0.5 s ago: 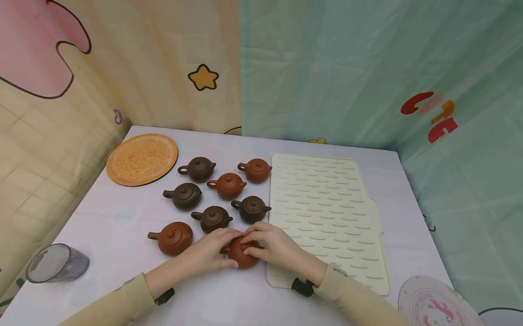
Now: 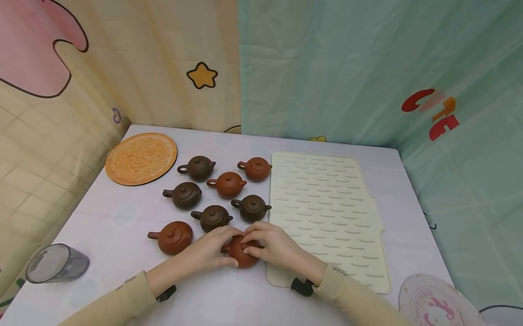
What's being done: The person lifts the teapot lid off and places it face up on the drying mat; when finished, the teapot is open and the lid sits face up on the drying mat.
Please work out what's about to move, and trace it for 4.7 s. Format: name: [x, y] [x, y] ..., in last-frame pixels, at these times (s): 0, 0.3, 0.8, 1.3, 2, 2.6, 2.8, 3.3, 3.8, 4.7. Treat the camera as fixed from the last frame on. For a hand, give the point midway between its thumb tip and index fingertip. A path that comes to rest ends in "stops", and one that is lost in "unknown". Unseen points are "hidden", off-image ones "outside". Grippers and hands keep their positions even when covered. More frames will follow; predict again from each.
red clay teapot lid: [245, 246] [253, 240] [301, 192] [306, 170] [301, 169] stops
dark brown teapot lid: [253, 203] [253, 203] [253, 203] [253, 203] [253, 203] [253, 203] [253, 203] [253, 203] [253, 201] [275, 190]
left hand: [239, 250] [239, 250] [239, 250] [239, 251] [239, 251] [242, 239] [241, 218] [243, 201] [246, 206] [247, 205]
right hand: [241, 248] [253, 234] [303, 184] [310, 163] [306, 164] [305, 163] [291, 169] [255, 200] [250, 204] [277, 188]

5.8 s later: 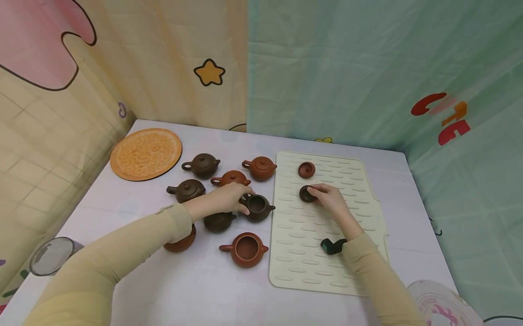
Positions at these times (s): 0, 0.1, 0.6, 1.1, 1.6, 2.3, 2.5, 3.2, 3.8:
right hand: [308, 187] [308, 188] [309, 190] [310, 188] [311, 188] [308, 192] [308, 191] [288, 162] [260, 161]

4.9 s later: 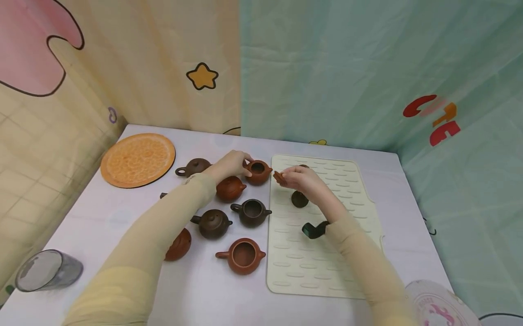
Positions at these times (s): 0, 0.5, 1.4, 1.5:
red clay teapot lid: [279, 178] [305, 220] [306, 240] [306, 240]
right hand: [280, 176] [301, 215] [304, 238] [304, 237]

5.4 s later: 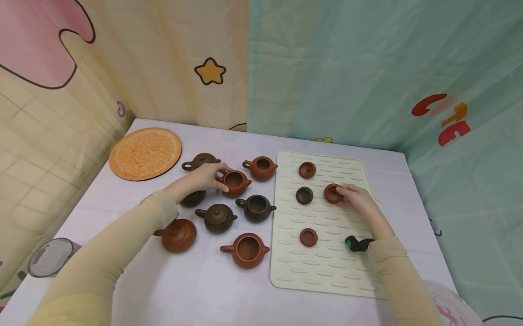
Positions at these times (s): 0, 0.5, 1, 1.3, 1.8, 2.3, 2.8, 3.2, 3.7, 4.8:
dark brown teapot lid: [217, 213] [217, 213] [217, 213] [217, 213] [217, 213] [218, 213] [218, 214] [219, 213] [237, 211] [341, 223]
left hand: [228, 181] [228, 180] [227, 180] [223, 178] [211, 209] [213, 217] stops
right hand: [336, 188] [336, 191] [339, 187] [335, 179] [265, 189] [220, 210] [211, 214] [213, 214] [239, 209] [339, 215]

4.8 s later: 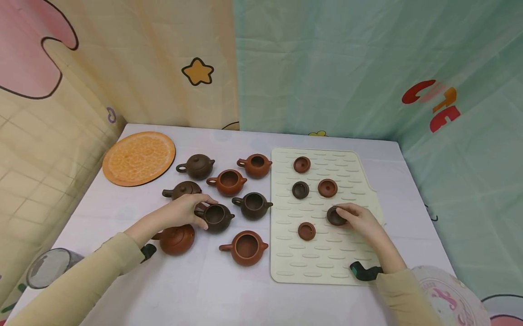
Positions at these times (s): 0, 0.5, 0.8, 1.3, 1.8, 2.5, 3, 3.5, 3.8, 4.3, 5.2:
red clay teapot lid: [175, 235] [175, 235] [175, 235] [175, 235] [175, 235] [173, 233] [173, 229] [182, 222] [259, 185] [345, 169] [347, 178]
left hand: [209, 217] [209, 217] [209, 217] [202, 213] [176, 230] [169, 238] stops
right hand: [335, 208] [333, 212] [333, 212] [334, 201] [269, 193] [169, 231] [169, 236] [183, 221] [257, 184] [346, 166] [349, 173]

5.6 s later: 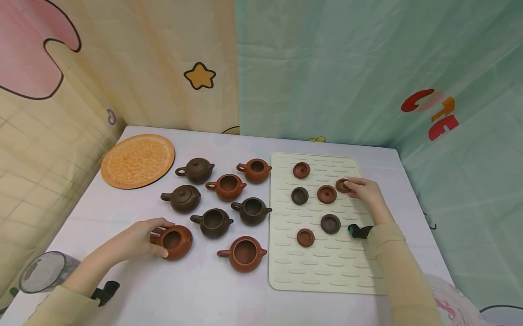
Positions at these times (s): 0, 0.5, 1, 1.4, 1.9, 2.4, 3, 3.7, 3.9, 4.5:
dark brown teapot lid: [184, 194] [184, 194] [184, 194] [184, 194] [182, 195] [182, 194] [181, 192] [281, 192] [320, 194] [357, 205]
left hand: [168, 243] [169, 236] [162, 194] [165, 195] [166, 197] stops
right hand: [347, 180] [350, 175] [272, 163] [195, 183] [174, 194] [177, 193] [177, 190] [283, 190] [320, 192] [357, 199]

